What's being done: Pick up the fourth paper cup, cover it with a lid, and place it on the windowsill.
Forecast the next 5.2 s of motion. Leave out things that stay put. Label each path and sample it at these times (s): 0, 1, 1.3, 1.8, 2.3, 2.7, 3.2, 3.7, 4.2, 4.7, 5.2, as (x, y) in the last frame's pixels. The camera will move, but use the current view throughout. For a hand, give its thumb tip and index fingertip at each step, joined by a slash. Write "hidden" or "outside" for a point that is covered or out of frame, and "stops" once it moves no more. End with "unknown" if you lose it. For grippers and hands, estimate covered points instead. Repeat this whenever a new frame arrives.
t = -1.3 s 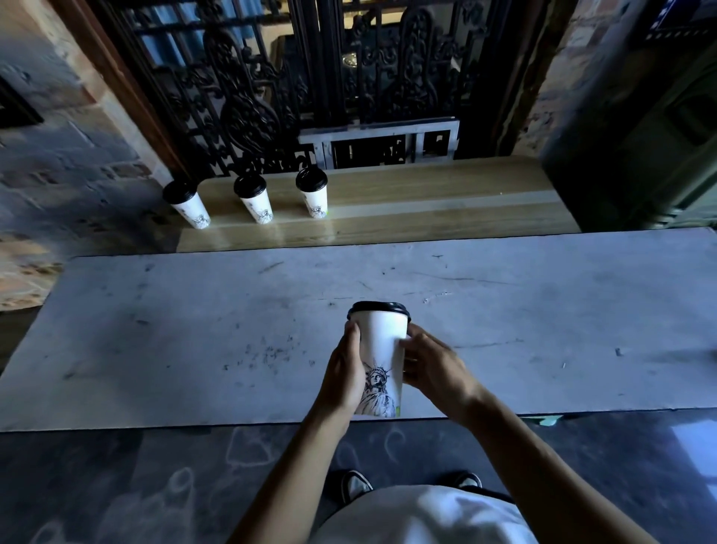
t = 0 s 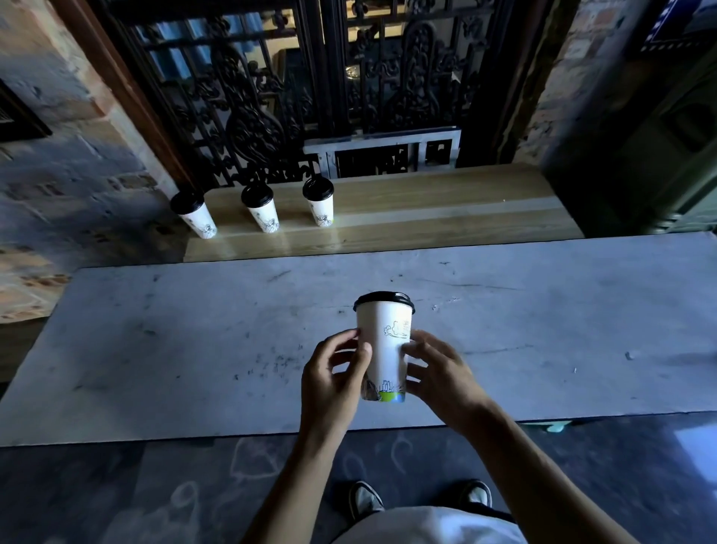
white printed paper cup with black lid: (384, 345) (372, 343) (376, 345) (381, 340) (382, 335) (382, 341) (387, 341) (399, 334) (414, 316) (420, 271) (373, 201)
left hand: (364, 346)/(360, 333) (347, 353)/(352, 346) (349, 355)/(354, 348) (359, 352)/(355, 340) (362, 346)/(358, 333) (362, 351)/(359, 333) (372, 358)/(368, 344) (378, 353)/(380, 338) (402, 341)/(399, 323) (418, 310)/(410, 280) (373, 230)/(366, 212)
right hand: (404, 351)/(392, 337) (404, 356)/(393, 330) (401, 359)/(391, 335) (404, 355)/(399, 326) (409, 352)/(400, 330) (408, 353)/(400, 330) (410, 360)/(408, 332) (421, 357)/(410, 330) (437, 335)/(433, 307) (442, 303)/(423, 278) (383, 222)/(379, 210)

